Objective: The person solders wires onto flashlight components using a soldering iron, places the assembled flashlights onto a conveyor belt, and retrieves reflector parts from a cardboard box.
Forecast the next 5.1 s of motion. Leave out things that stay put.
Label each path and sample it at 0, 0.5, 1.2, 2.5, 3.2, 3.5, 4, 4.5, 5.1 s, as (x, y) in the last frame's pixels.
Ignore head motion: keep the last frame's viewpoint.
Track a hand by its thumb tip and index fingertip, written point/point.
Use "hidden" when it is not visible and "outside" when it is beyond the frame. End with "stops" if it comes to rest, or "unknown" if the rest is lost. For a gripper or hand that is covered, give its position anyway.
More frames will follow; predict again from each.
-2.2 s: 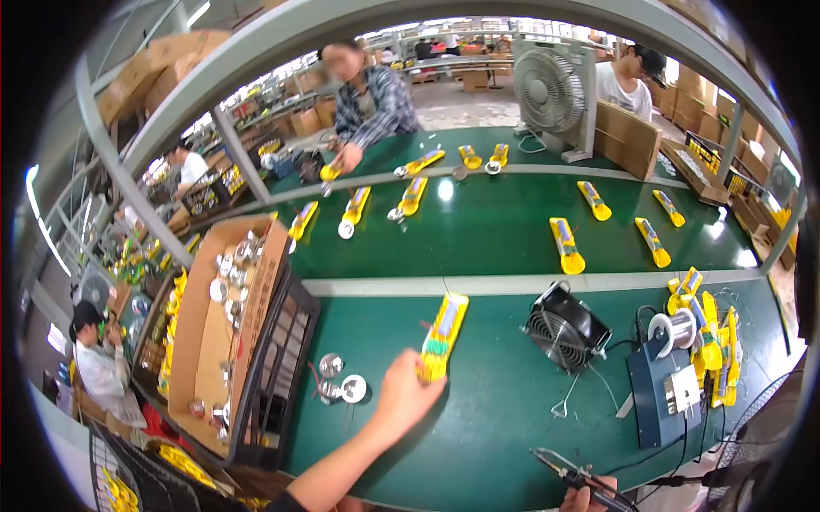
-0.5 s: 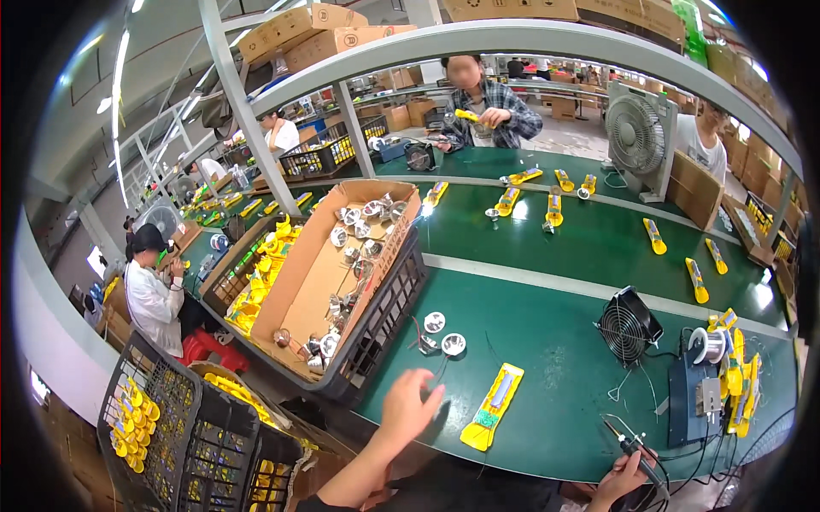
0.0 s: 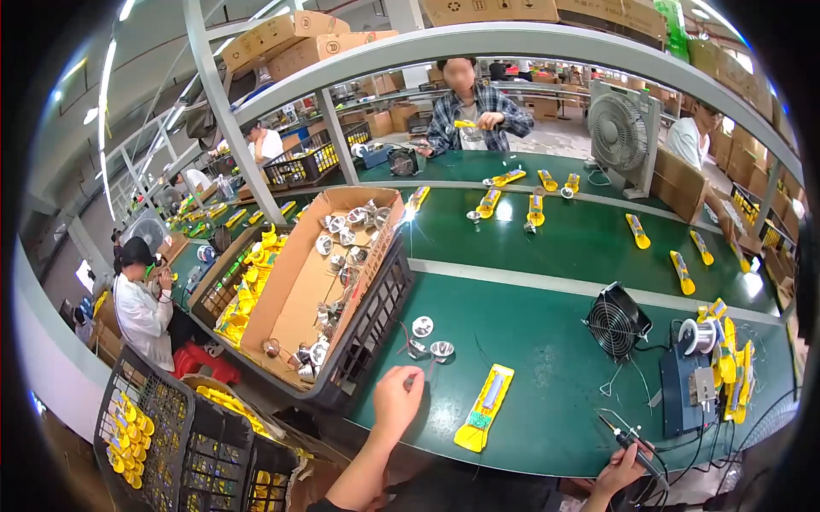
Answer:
soldering iron: (634, 448) (634, 451) (545, 447) (544, 448) (552, 450) (569, 452) (588, 457) (585, 453) (549, 445)
silver reflector with wires: (442, 349) hidden hidden (455, 444) stops
left hand: (422, 377)/(421, 375) (455, 423)/(452, 420) (475, 432)/(463, 437) (473, 435)/(465, 437) (474, 434)/(465, 436) (476, 443)/(468, 436) (469, 446)/(468, 439) (471, 440)/(468, 437) (472, 440)/(466, 440)
right hand: (634, 445)/(640, 439) (635, 447)/(640, 442) (536, 451)/(546, 449) (536, 449)/(549, 448) (547, 452)/(561, 451) (566, 453)/(578, 453) (586, 459)/(589, 462) (580, 451)/(590, 455) (540, 448)/(551, 447)

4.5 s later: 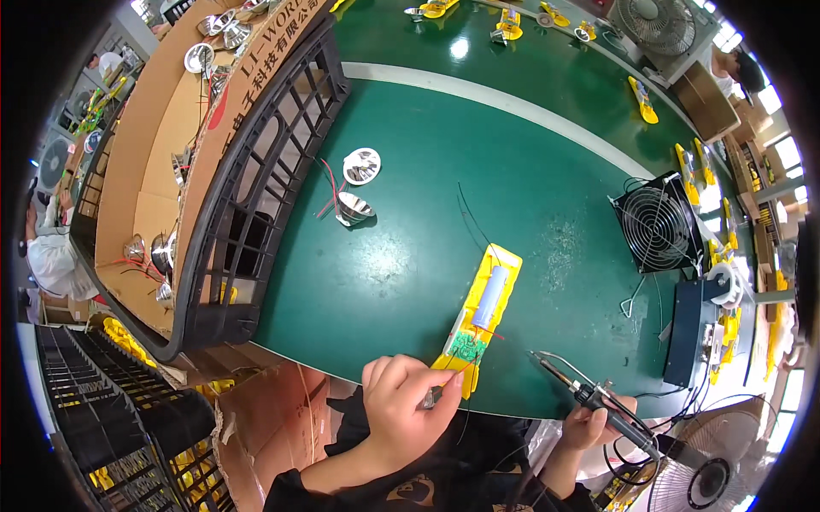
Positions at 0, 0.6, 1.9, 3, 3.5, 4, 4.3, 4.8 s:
soldering iron: (602, 407) (570, 403) (567, 404) (594, 411) (599, 414) (621, 409) hidden hidden
yellow flashlight body: (480, 317) (480, 317) (480, 317) (480, 317) (471, 323) (497, 159) (529, 56) (535, 32)
yellow flashlight body: (642, 100) (642, 100) (642, 100) (642, 100) (642, 100) (642, 100) (642, 100) (627, 83)
silver reflector with wires: (429, 398) (431, 399) (430, 398) hidden (409, 397) (468, 212) (497, 124) (522, 45)
left hand: (451, 377)/(447, 377) (452, 376)/(444, 380) (450, 376)/(443, 379) (452, 371)/(447, 368) (441, 383)/(434, 373) (511, 216)/(492, 186) (552, 77)/(534, 63) (613, 94)/(599, 89)
right hand: (602, 410)/(602, 403) (563, 415)/(567, 398) (559, 413)/(574, 394) (595, 422)/(596, 411) (601, 423)/(603, 410) (620, 409)/(622, 399) (625, 399)/(625, 392) (628, 371)/(627, 367)

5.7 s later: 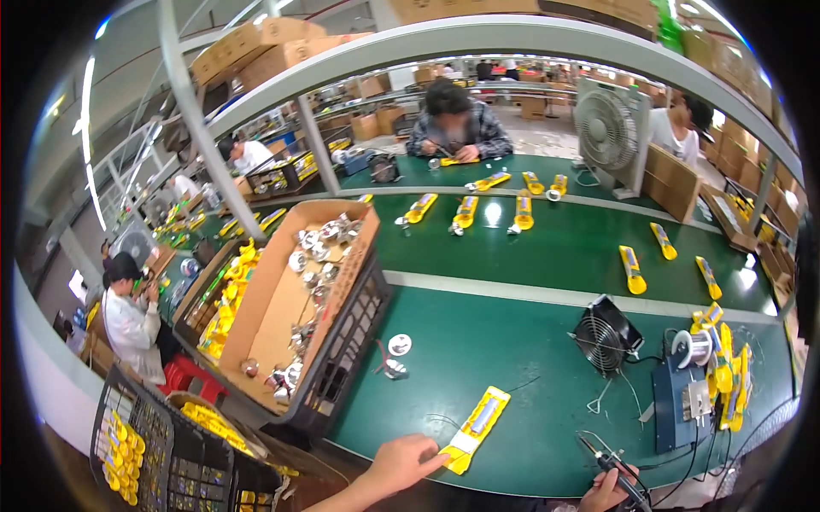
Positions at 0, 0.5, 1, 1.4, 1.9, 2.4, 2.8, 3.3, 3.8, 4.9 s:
soldering iron: (612, 468) (618, 466) (623, 467) (570, 486) (533, 478) (526, 476) (529, 478) (526, 477) (523, 475) (567, 477)
silver reflector with wires: (395, 369) (395, 369) (403, 423) (429, 470) hidden hidden hidden hidden hidden (429, 467)
left hand: (438, 452)/(430, 450) (386, 346)/(381, 348) (393, 413)/(391, 411) (444, 456)/(441, 452) (461, 458)/(457, 454) stops
right hand: (610, 471)/(618, 464) (621, 465)/(618, 467) (626, 469)/(632, 463) (572, 487)/(580, 481) (524, 479)/(540, 476) (517, 480)/(535, 478) (520, 482)/(540, 480) (516, 480)/(531, 481) (513, 477)/(524, 482) (569, 479)/(571, 477)

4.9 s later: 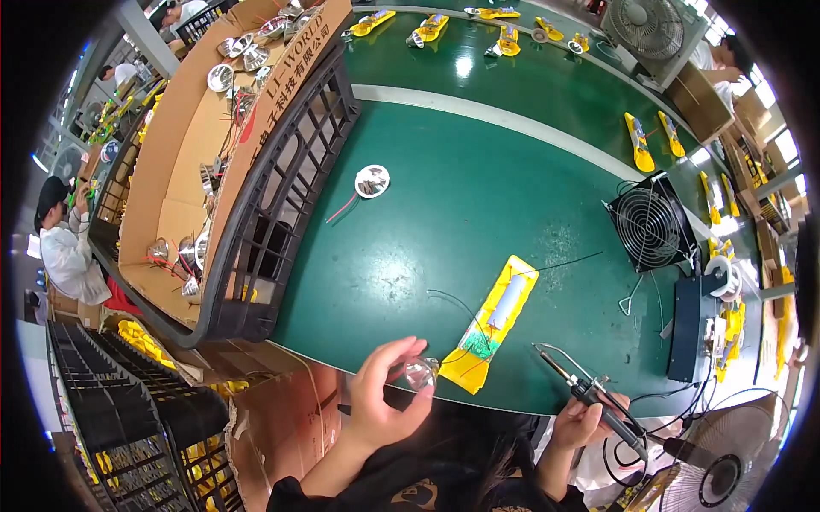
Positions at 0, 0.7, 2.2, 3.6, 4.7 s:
soldering iron: (594, 398) (597, 397) (566, 397) (570, 399) (581, 382)
yellow flashlight body: (491, 323) (491, 323) (491, 323) (491, 323) (521, 61)
silver reflector with wires: (419, 374) (431, 385) (443, 389) (441, 387) hidden
left hand: (426, 386)/(408, 339) (436, 359)/(429, 348) (467, 368)/(452, 341) (464, 368)/(451, 344) (542, 80)/(523, 67)
right hand: (602, 404)/(595, 396) (598, 399)/(604, 392) (564, 410)/(569, 401) (576, 411)/(572, 403) (602, 424)/(604, 419)

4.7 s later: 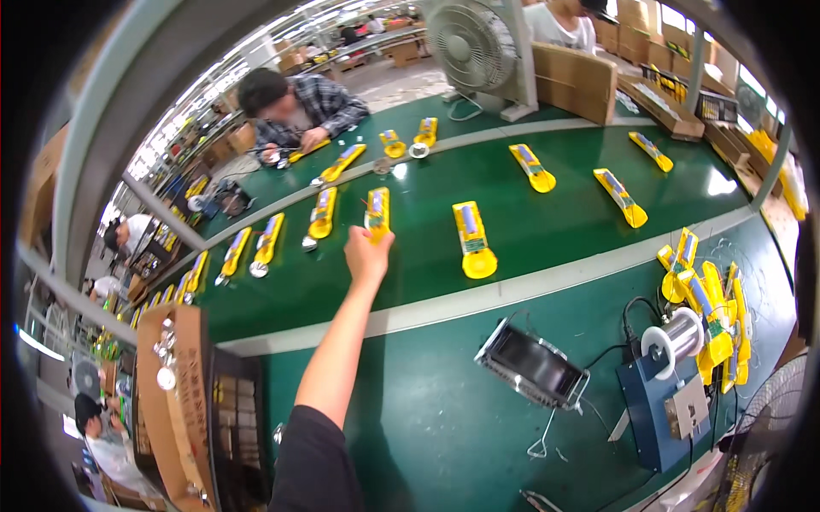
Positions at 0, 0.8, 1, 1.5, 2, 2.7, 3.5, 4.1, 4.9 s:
soldering iron: (542, 502) outside (584, 504) (591, 497) (591, 501) (588, 496) outside outside outside
yellow flashlight body: (377, 214) (363, 194) stops
yellow flashlight body: (473, 238) (437, 315) (406, 436) (395, 508) stops
silver reflector with wires: (281, 434) (281, 434) (281, 434) (281, 434) (287, 474) (318, 502) outside outside outside
left hand: (391, 235)/(368, 235) (428, 334)/(420, 338) (398, 454)/(390, 457) (278, 467)/(267, 461) (292, 485)/(288, 484) (358, 511)/(353, 508) outside outside outside
right hand: outside outside/(579, 511) (577, 510)/(584, 500) (590, 499)/(596, 491) (591, 501)/(596, 495) (585, 496)/(594, 486) outside outside outside

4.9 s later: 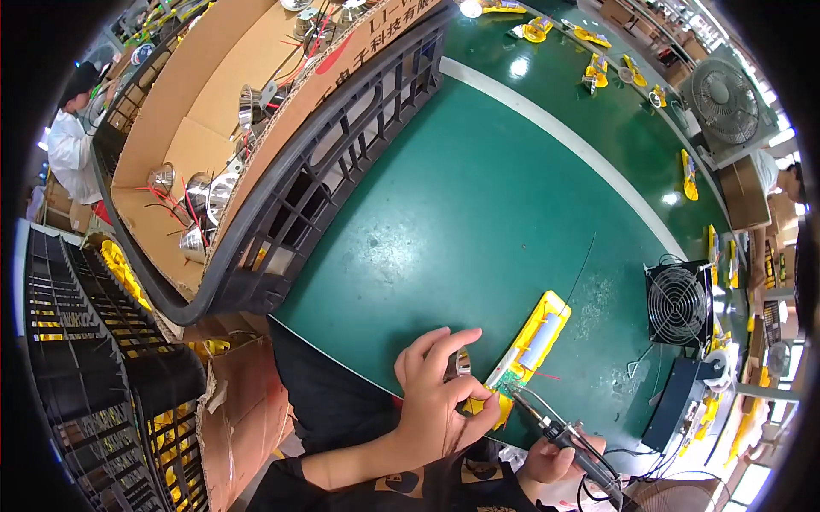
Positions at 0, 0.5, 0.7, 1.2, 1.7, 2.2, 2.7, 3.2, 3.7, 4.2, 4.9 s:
soldering iron: (570, 443) (575, 447) (580, 451) (589, 451) (586, 450) (574, 443) (574, 443) (573, 442) (573, 443) (595, 447) (602, 459)
silver reflector with wires: (459, 364) (458, 363) (458, 371) (455, 367) (458, 370) (458, 378) (458, 380) (458, 380) (459, 377) (458, 383) (450, 376)
left hand: (488, 398)/(477, 401) (485, 395)/(479, 398) (471, 405)/(481, 397) (474, 415)/(485, 412) (486, 400)/(482, 401) (489, 401)/(488, 402) (490, 401)/(490, 401) (490, 401)/(489, 401) (492, 401)/(489, 403) (488, 402)/(488, 397) (486, 422)/(482, 398)
right hand: (576, 452)/(575, 440) (582, 455)/(578, 444) (588, 457)/(585, 450) (591, 454)/(582, 450) (593, 459)/(588, 445) (575, 453)/(578, 440) (576, 452)/(581, 440) (575, 454)/(576, 441) (577, 453)/(582, 440) (604, 458)/(599, 448) (606, 466)/(607, 453)

